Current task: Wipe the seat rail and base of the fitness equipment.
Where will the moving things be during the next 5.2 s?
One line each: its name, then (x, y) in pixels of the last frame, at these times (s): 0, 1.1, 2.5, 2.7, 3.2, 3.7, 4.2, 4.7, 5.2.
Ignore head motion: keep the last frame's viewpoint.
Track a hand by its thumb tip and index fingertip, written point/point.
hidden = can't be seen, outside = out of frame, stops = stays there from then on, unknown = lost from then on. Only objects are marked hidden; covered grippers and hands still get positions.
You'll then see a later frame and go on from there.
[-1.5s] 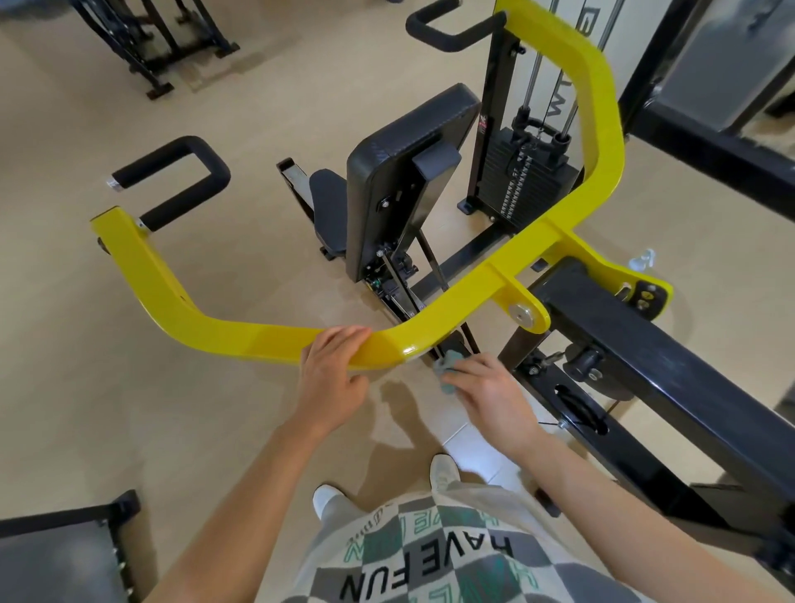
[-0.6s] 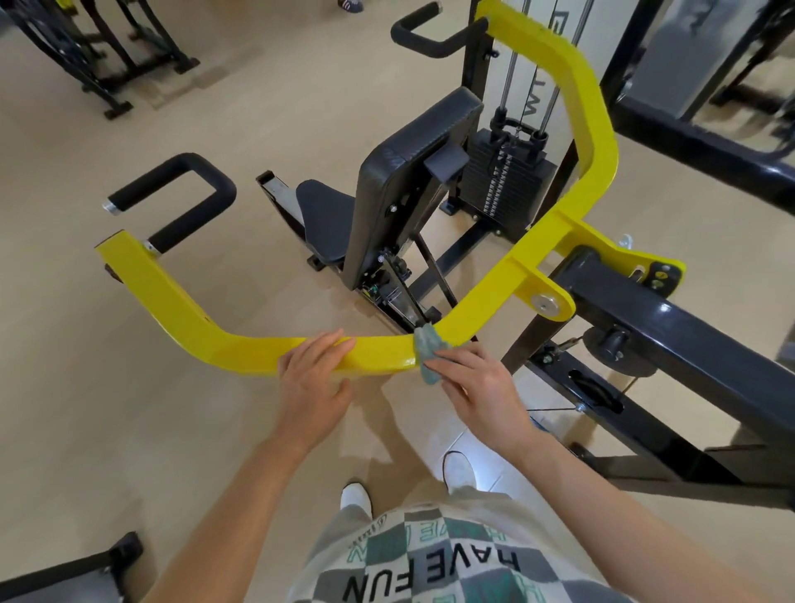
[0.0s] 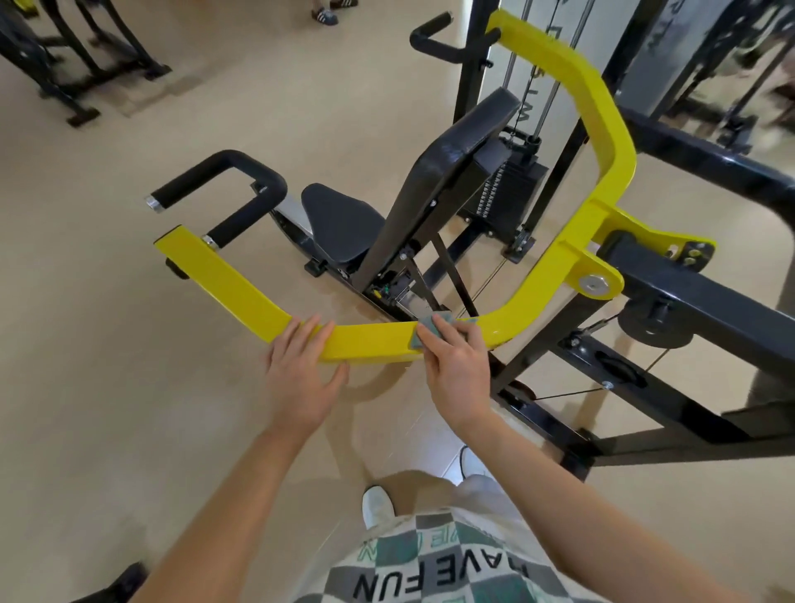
gray-green cleaning cloth: (437, 329) (319, 344) (493, 370) (473, 368) (535, 333) (516, 345) (561, 293) (512, 351) (438, 375)
left hand: (343, 362)/(327, 327) (283, 369)/(283, 330) (417, 358)/(413, 325) (433, 341)/(426, 324) (439, 341)/(423, 325) (476, 341)/(458, 326) (483, 353)/(461, 327) (467, 371)/(455, 337) (359, 401)/(351, 343)
right hand: (429, 346)/(424, 328) (338, 380)/(322, 376) (515, 361)/(492, 362) (507, 352)/(474, 354) (568, 318)/(534, 317) (554, 319)/(510, 328) (585, 269)/(549, 276) (537, 323)/(498, 331) (476, 343)/(434, 354)

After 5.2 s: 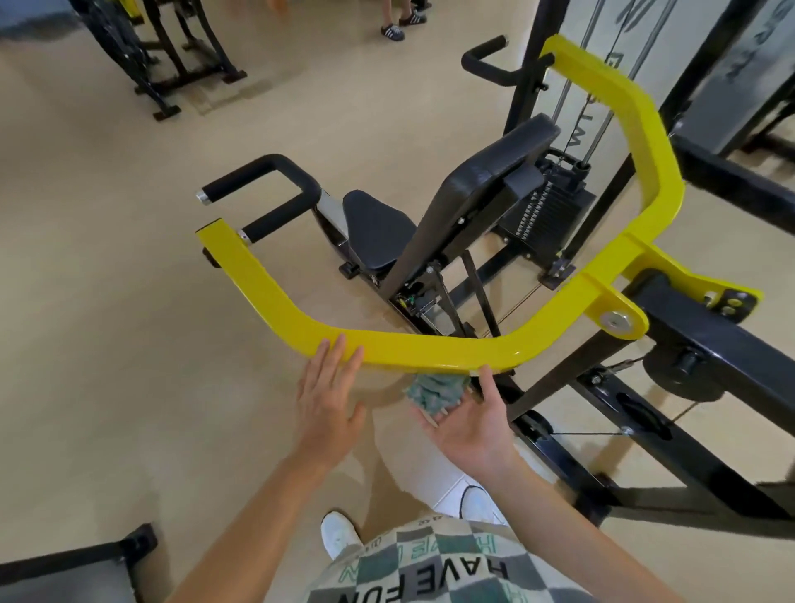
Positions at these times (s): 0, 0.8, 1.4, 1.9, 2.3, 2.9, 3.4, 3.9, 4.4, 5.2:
gray-green cleaning cloth: (437, 392) (331, 382) (279, 355) (252, 323) (223, 295) (230, 302) (153, 277) (183, 208) (211, 247) (172, 167)
left hand: (357, 405)/(357, 348) (266, 359)/(290, 318) (237, 338)/(270, 308) (196, 279)/(222, 252) (189, 280)/(219, 250) (190, 280)/(216, 250) (159, 285)/(178, 256) (184, 217)/(185, 200) (210, 246)/(219, 238) (176, 167)/(174, 160)
right hand: (480, 365)/(437, 370) (358, 351)/(339, 357) (310, 334)/(290, 332) (274, 302)/(274, 309) (248, 278)/(249, 286) (256, 287)/(255, 287) (151, 264)/(165, 261) (221, 277)/(252, 260) (224, 277)/(252, 256) (176, 190)/(191, 177)

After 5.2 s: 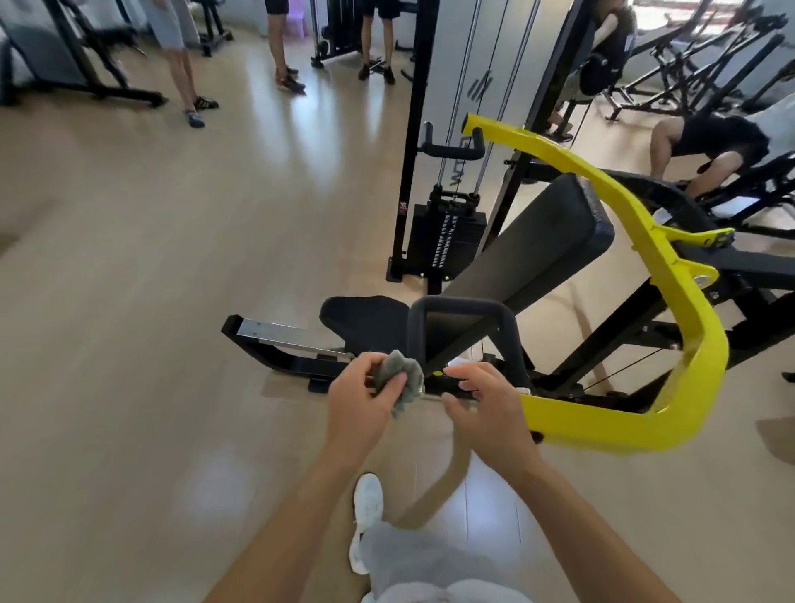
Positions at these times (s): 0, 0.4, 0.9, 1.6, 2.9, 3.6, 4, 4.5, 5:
gray-green cleaning cloth: (399, 378) (371, 385) (302, 303) (237, 299) (261, 331) (293, 335) (298, 336) (320, 340) (340, 344)
left hand: (403, 375)/(398, 368) (374, 385)/(373, 377) (300, 298)/(299, 295) (236, 281)/(232, 291) (247, 330)/(256, 325) (291, 327)/(295, 326) (294, 328)/(303, 328) (319, 333)/(328, 335) (337, 339)/(350, 339)
right hand: (443, 397)/(443, 372) (390, 353)/(388, 335) (313, 299)/(307, 292) (246, 303)/(252, 300) (250, 335)/(261, 330) (292, 340)/(307, 342) (294, 338)/(305, 341) (316, 345)/(329, 348) (337, 343)/(349, 351)

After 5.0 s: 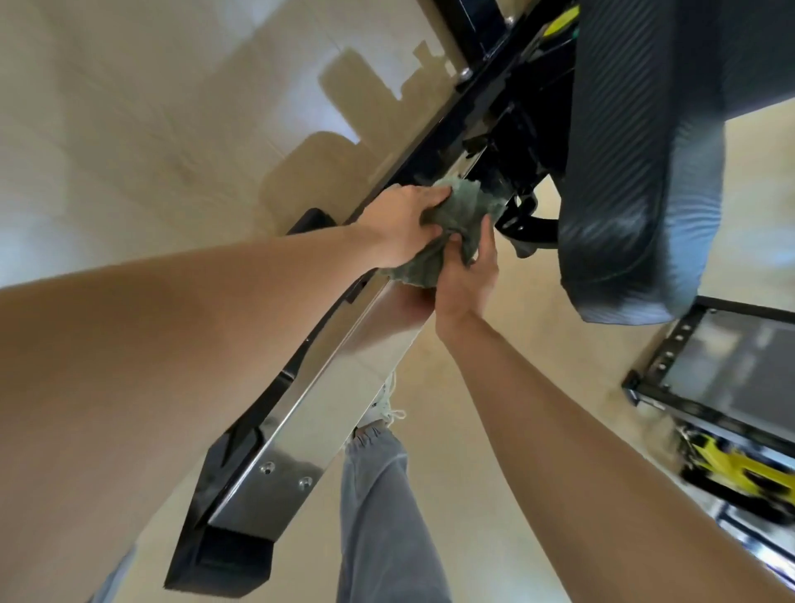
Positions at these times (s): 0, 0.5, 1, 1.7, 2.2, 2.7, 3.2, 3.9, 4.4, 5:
gray-green cleaning cloth: (452, 226) (396, 305) (325, 385) (386, 298) (330, 384) (322, 444) (404, 415) (323, 297) (288, 387) (291, 345)
left hand: (434, 226)/(444, 184) (376, 312)/(375, 270) (297, 431)/(287, 399) (351, 336)/(352, 296) (295, 434)/(282, 398) (297, 481)/(298, 476) (328, 475)/(314, 418) (319, 466)/(327, 426) (307, 465)/(323, 423) (304, 474)/(327, 425)
right hand: (450, 236)/(480, 217) (384, 330)/(422, 292) (320, 432)/(325, 372) (380, 319)/(395, 263) (334, 420)/(344, 370) (323, 473)/(326, 436) (414, 417)/(407, 398) (328, 315)/(314, 292) (293, 392)/(281, 378) (304, 358)/(285, 347)

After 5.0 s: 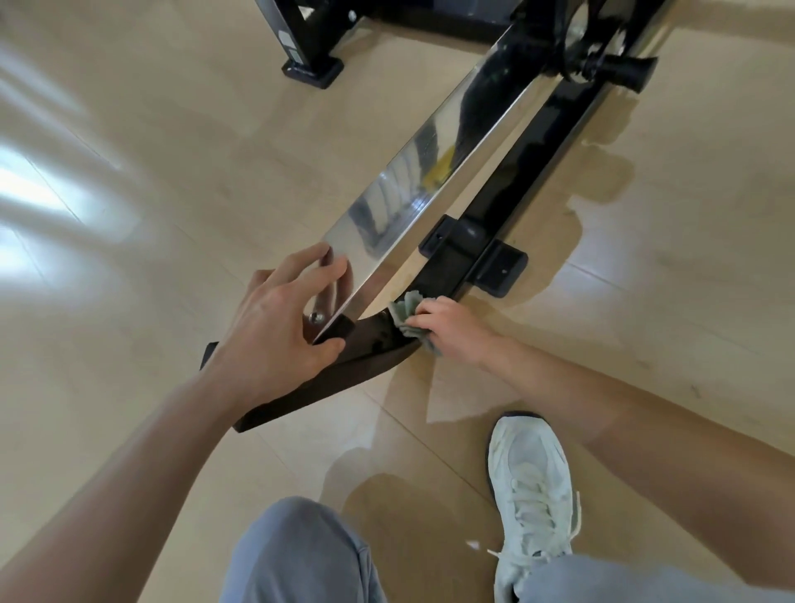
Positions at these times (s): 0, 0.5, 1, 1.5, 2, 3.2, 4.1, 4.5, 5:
gray-green cleaning cloth: (411, 316) (461, 253) (469, 247) (537, 165) (484, 215) (443, 323) (435, 155) (310, 294) (202, 391)
left hand: (340, 345)/(345, 261) (352, 332)/(349, 267) (481, 176)/(477, 98) (469, 169)/(474, 107) (469, 167)/(475, 113) (463, 180)/(467, 117) (296, 322)/(294, 283) (255, 306)/(264, 291) (201, 394)/(179, 355)
right hand: (427, 333)/(407, 320) (458, 271)/(458, 251) (483, 277)/(463, 255) (528, 178)/(531, 154) (495, 227)/(467, 219) (444, 327)/(445, 310) (447, 164)/(423, 147) (339, 315)/(304, 299) (239, 405)/(202, 389)

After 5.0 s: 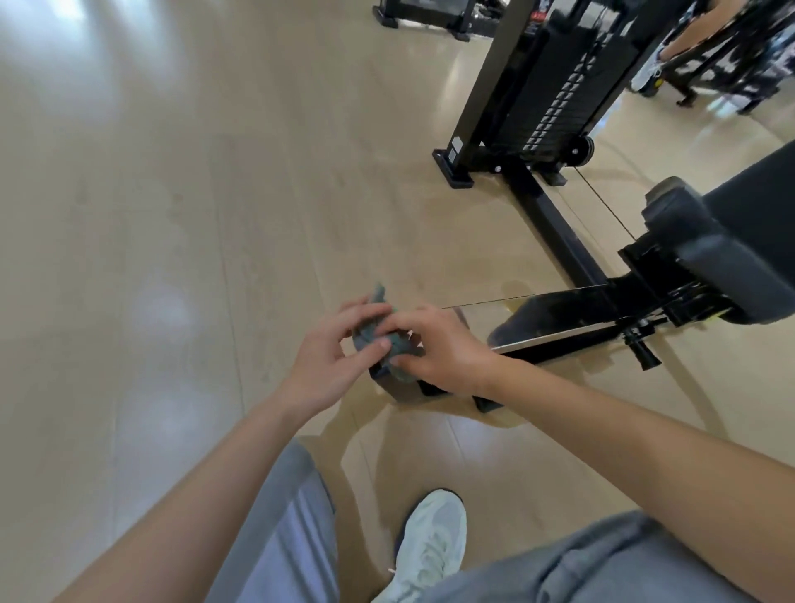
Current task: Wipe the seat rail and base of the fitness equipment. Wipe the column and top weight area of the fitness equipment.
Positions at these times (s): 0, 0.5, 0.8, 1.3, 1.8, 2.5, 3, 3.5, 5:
gray-green cleaning cloth: (381, 337) (378, 344) (425, 338) hidden hidden hidden hidden outside outside
left hand: (386, 339)/(389, 307) (398, 373)/(391, 363) (417, 372)/(420, 319) unknown
right hand: (394, 362)/(378, 335) (402, 380)/(394, 370) (464, 338)/(449, 306) unknown

